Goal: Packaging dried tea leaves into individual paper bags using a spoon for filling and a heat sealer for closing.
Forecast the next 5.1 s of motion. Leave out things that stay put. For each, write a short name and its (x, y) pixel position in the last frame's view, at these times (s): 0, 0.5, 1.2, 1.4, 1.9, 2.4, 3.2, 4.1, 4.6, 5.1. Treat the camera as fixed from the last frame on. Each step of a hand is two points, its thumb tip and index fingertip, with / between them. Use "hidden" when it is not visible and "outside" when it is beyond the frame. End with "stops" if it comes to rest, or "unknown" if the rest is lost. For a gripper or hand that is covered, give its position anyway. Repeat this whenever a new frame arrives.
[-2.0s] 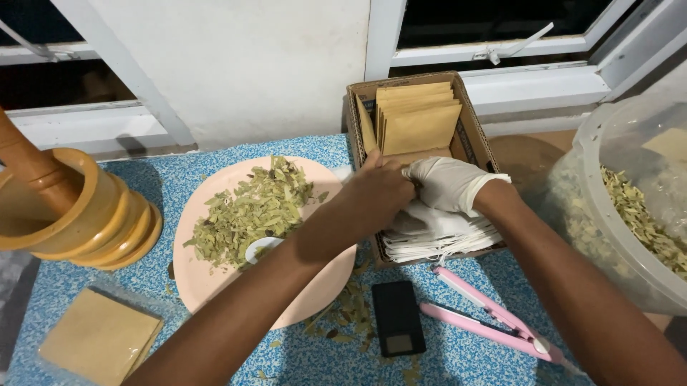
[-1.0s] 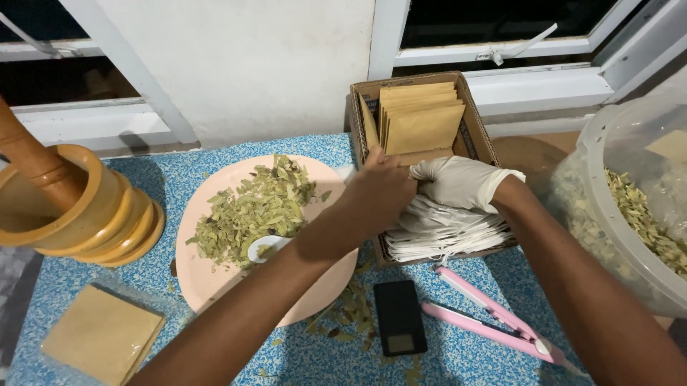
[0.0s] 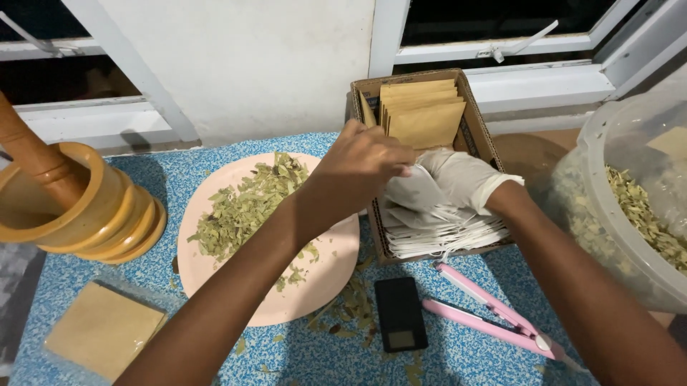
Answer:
white paper tea bag: (414, 190) (397, 184) (340, 296) (336, 280) (335, 284) (330, 292) (331, 291) (339, 296) (338, 292) (341, 299)
left hand: (415, 169)/(405, 170) (377, 177)/(374, 175) (331, 302)/(344, 268) (335, 295)/(340, 282) (327, 306)/(335, 281) (330, 308)/(329, 292) (330, 304)/(331, 296) (337, 315)/(340, 303) (335, 312)/(332, 294) (324, 298)/(322, 290)
right hand: (424, 177)/(417, 174) (399, 195)/(398, 182) (354, 292)/(358, 275) (345, 300)/(351, 269) (344, 296)/(352, 282) (354, 289)/(349, 266) (351, 291)/(343, 265) (344, 300)/(347, 304) (353, 284)/(348, 270) (339, 289)/(337, 272)

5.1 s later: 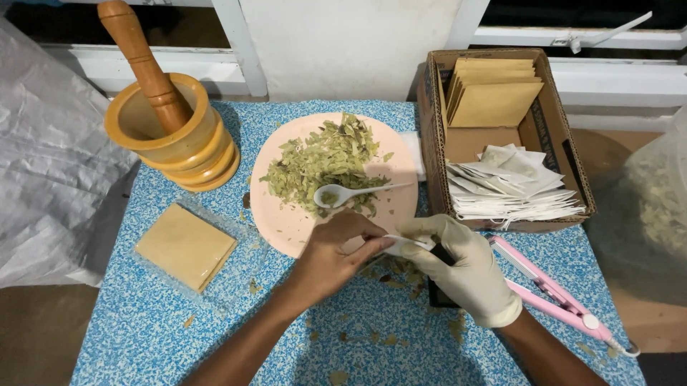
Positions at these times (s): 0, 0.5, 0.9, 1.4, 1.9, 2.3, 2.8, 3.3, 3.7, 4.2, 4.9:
white paper tea bag: (403, 247) (402, 250) (403, 251) (413, 249) (409, 255) (408, 253) (406, 252) (406, 253) (405, 252) (408, 251) (414, 237)
pink heat sealer: (544, 292) (544, 292) (544, 292) (544, 292) (544, 292) (544, 292) (544, 292) (544, 292) (544, 292) (544, 292) (531, 284)
left hand: (385, 245)/(383, 238) (384, 250)/(379, 265) (386, 239)/(390, 235) (368, 236)/(377, 236) (399, 253)/(401, 222) (394, 251)/(395, 242) (395, 254)/(392, 240) (393, 251)/(391, 247) (392, 251)/(391, 245) (392, 248)/(392, 247) (389, 247)/(392, 234)
right hand: (403, 236)/(402, 222) (399, 256)/(392, 251) (408, 241)/(404, 236) (418, 234)/(421, 221) (410, 247)/(407, 231) (412, 245)/(407, 228) (412, 245)/(406, 231) (411, 244)/(406, 229) (414, 246)/(406, 229) (419, 248)/(413, 230) (503, 302)/(533, 245)

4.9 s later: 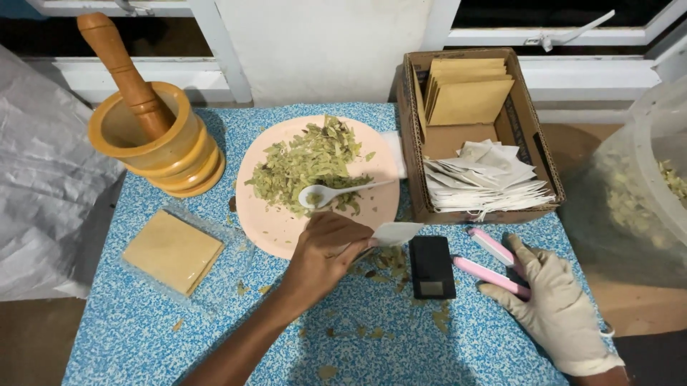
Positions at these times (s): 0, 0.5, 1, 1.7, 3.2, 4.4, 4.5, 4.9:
white paper tea bag: (395, 234) (399, 242) (405, 248) (403, 242) (395, 256) (391, 258) stops
pink heat sealer: (511, 274) (518, 286) (436, 255) (429, 248) stops
left hand: (372, 245)/(374, 232) (374, 248)/(378, 244) (375, 252)/(379, 247) (374, 253)/(378, 243) (377, 252)/(377, 243) (377, 251)/(380, 246) stops
right hand: (486, 294)/(513, 238) (496, 306)/(516, 253) (413, 280)/(417, 214) (410, 258)/(455, 254) (408, 263)/(431, 243) (412, 268)/(441, 248) stops

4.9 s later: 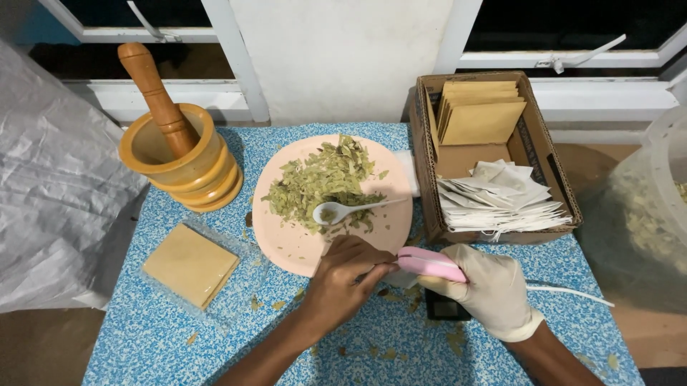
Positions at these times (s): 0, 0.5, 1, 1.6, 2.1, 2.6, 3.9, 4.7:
right hand: (427, 284)/(452, 263) (429, 285)/(454, 262) (428, 283)/(449, 261) (425, 275)/(411, 253) (426, 275)/(418, 254) (428, 266)/(411, 256) (429, 276)/(450, 271) (428, 274)/(453, 271)

